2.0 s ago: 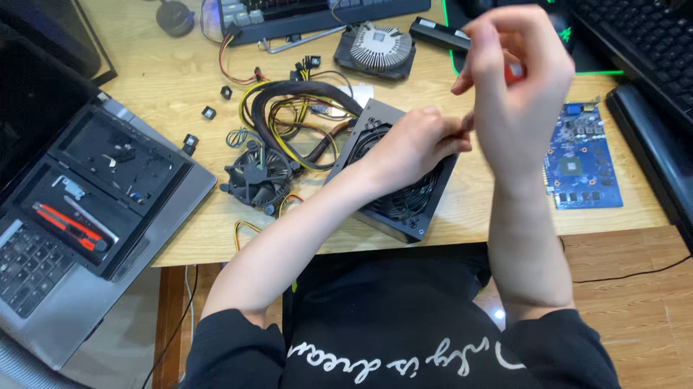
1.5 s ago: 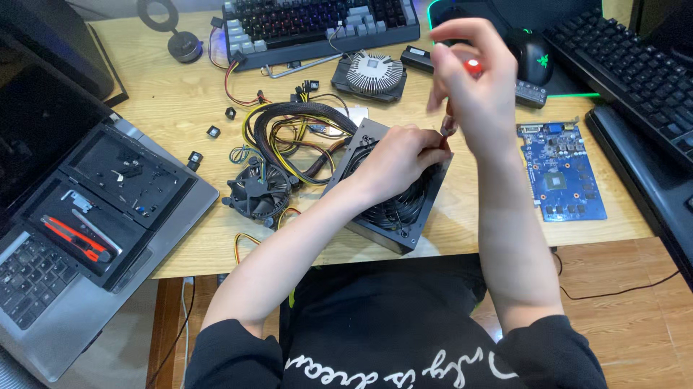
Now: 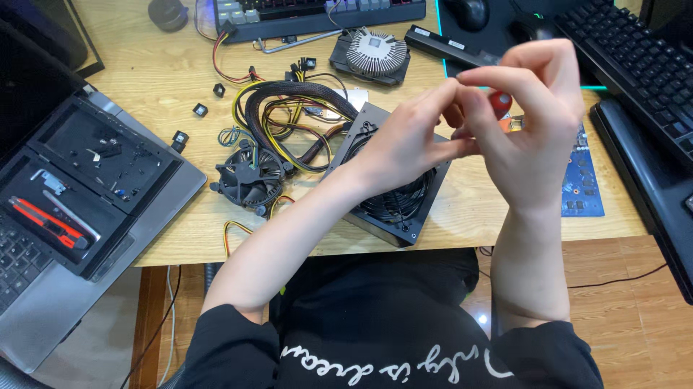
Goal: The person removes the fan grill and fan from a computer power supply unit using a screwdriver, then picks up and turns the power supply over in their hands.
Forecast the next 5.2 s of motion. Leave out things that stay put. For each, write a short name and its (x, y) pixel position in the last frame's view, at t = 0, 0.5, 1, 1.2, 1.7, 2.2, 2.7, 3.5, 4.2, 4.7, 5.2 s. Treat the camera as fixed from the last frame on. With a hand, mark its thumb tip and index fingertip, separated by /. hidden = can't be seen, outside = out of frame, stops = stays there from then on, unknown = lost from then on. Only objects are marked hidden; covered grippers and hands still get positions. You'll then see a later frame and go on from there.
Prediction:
red-handled screwdriver: (487, 112) (486, 100) (490, 101) (486, 109) (489, 106) (489, 108) (484, 110) (475, 107) (485, 96) (539, 102) (560, 161)
left hand: (481, 146)/(478, 108) (481, 137)/(485, 92) (480, 143)/(474, 115) (477, 143)/(474, 116) (460, 155)/(457, 131) (452, 161)/(450, 150) (460, 157)/(443, 151) (461, 152)/(452, 138) (432, 164)/(445, 145) (422, 152)/(419, 144) (180, 167)/(175, 162)
right hand: (473, 92)/(475, 74) (490, 82)/(511, 47) (480, 88)/(507, 46) (478, 90)/(509, 43) (467, 104)/(490, 64) (482, 114)/(519, 52) (480, 105)/(503, 57) (463, 112)/(490, 63) (466, 117)/(484, 72) (516, 107)/(547, 73) (574, 138)/(571, 137)

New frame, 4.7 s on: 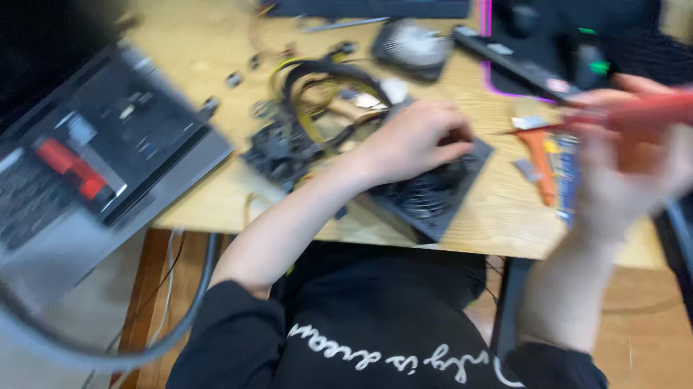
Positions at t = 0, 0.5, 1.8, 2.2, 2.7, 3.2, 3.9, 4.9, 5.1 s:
red-handled screwdriver: (612, 117) (600, 183) (574, 199) (556, 195) (586, 188) (580, 202) (564, 190) (548, 207) (554, 213)
round wire fan grill: (424, 176) (424, 176) (424, 176) (436, 161) (390, 111) (335, 118) (288, 122) (236, 67) (234, 73)
left hand: (467, 151)/(465, 143) (217, 126)/(213, 121) (439, 205)/(455, 142) (438, 222)/(462, 149) (398, 130)/(415, 97) (311, 115)/(318, 85) (278, 117)/(274, 92) (256, 94)/(260, 62) (284, 106)/(286, 72)
right hand: (585, 118)/(627, 88) (621, 162)/(618, 161) (551, 192)/(591, 186) (552, 190)/(573, 181) (594, 186)/(609, 178) (607, 187)/(597, 175) (559, 178)/(558, 173) (520, 205)/(518, 197) (534, 202)/(529, 194)

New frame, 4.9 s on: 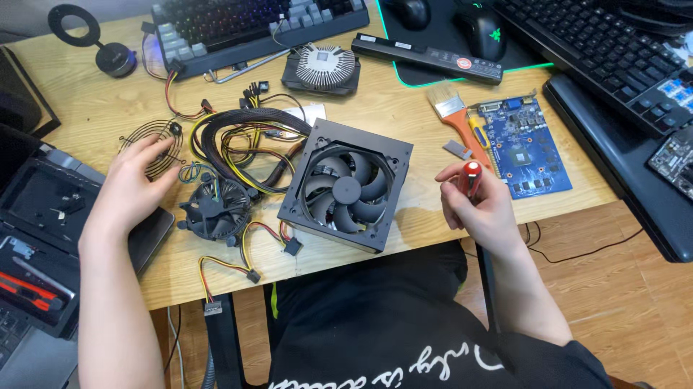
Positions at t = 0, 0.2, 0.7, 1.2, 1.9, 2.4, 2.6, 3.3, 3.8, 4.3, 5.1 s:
red-handled screwdriver: (469, 184) (473, 189) (421, 190) (434, 182) hidden hidden hidden hidden hidden hidden hidden
black power supply unit: (346, 187) (346, 187) (349, 189) (362, 187) (357, 186) (347, 186) (346, 184) (346, 187) (347, 188) stops
left hand: (176, 169)/(170, 139) (197, 177)/(188, 146) (325, 209)/(306, 162) (330, 223)/(321, 178) (325, 216)/(317, 173) (328, 219)/(307, 172) (327, 220)/(306, 174) (329, 221)/(309, 180) (331, 222)/(309, 181) (346, 234)/(307, 180) (347, 235)/(307, 181)
right hand: (446, 190)/(442, 183) (453, 185)/(447, 179) (402, 192)/(409, 194) (413, 172)/(419, 180) (421, 147)/(428, 125) (360, 214)/(349, 175) (369, 212)/(345, 175) (364, 211)/(363, 167) (358, 211)/(369, 168) (359, 210)/(369, 173) (365, 209)/(366, 172)

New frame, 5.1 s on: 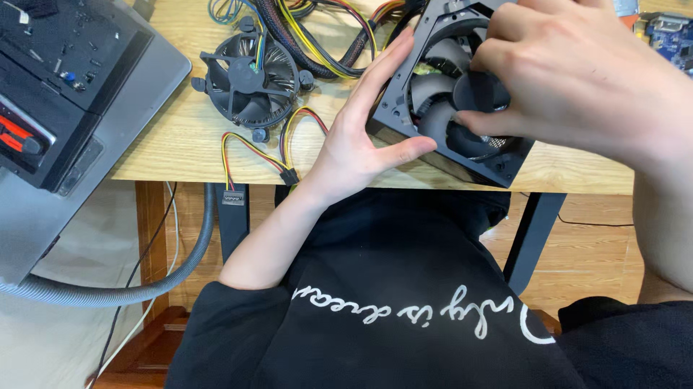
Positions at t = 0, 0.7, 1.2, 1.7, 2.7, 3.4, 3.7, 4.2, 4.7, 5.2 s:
black power supply unit: (472, 84) (468, 82) (446, 65) (429, 74) (441, 71) (428, 53) (448, 67) (464, 74) (468, 91) (483, 123)
left hand: (431, 148)/(404, 51) (429, 156)/(403, 56) (396, 121)/(388, 54) (304, 38)/outside outside outside outside (359, 83)/outside (388, 131)/(379, 42) (414, 185)/(410, 105)
right hand: (467, 120)/(491, 63) (471, 110)/(502, 62) (569, 42)/(554, 46) (542, 94)/(551, 42) (594, 85)/(585, 33) (602, 36)/(585, 53) (608, 97)/(601, 31) (563, 127)/(574, 70) (559, 127)/(551, 98) (587, 151)/(560, 91)

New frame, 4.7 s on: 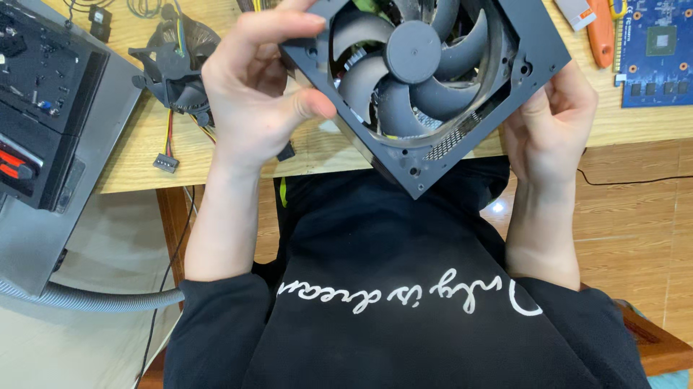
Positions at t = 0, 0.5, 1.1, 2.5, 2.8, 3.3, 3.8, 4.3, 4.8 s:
black power supply unit: (420, 59) (436, 91) (438, 118) (458, 116) (461, 119) (461, 118) (459, 120) (457, 123) (455, 125)
left hand: (328, 114)/(307, 21) (363, 167)/(345, 83) (368, 198)/(349, 124) (387, 184)/(365, 92) (381, 171)/(365, 86) (390, 176)/(386, 117) (417, 195)/(404, 87) (421, 204)/(422, 101) (416, 207)/(414, 119)
right hand: (534, 84)/(525, 53) (557, 107)/(530, 43) (546, 117)/(533, 64) (529, 98)/(563, 59) (518, 92)/(569, 44) (467, 146)/(471, 85) (512, 140)/(514, 108) (479, 157)/(491, 120) (474, 145)/(487, 95)

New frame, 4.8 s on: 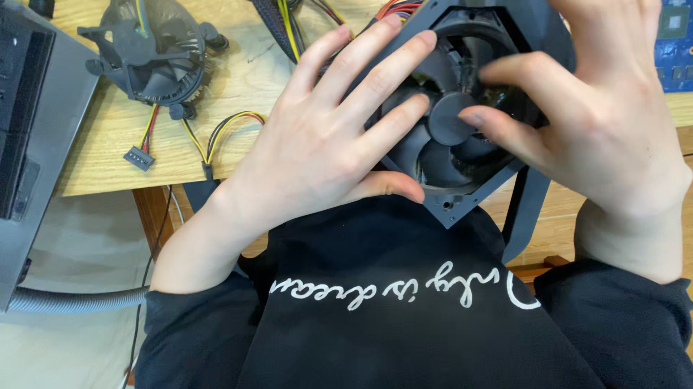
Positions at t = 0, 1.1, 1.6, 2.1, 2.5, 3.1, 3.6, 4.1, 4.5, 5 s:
black power supply unit: (457, 110) (465, 112) (467, 114) (467, 108) (447, 104) (491, 68) (648, 72) (681, 52) (647, 49) (492, 70)
left hand: (415, 200)/(412, 104) (402, 197)/(402, 62) (389, 187)/(370, 70) (367, 145)/(349, 77) (336, 112)/(323, 57) (318, 75)/(294, 30) (509, 215)/(495, 96) (533, 192)/outside (483, 174)/(522, 75) (354, 118)/(335, 72)
right hand: (476, 130)/(493, 76) (465, 138)/(476, 64) (495, 114)/(518, 93) (528, 181)/(560, 64) (493, 171)/(585, 68) (523, 124)/outside (620, 58)/outside (667, 21)/outside (682, 17)/outside (585, 136)/outside

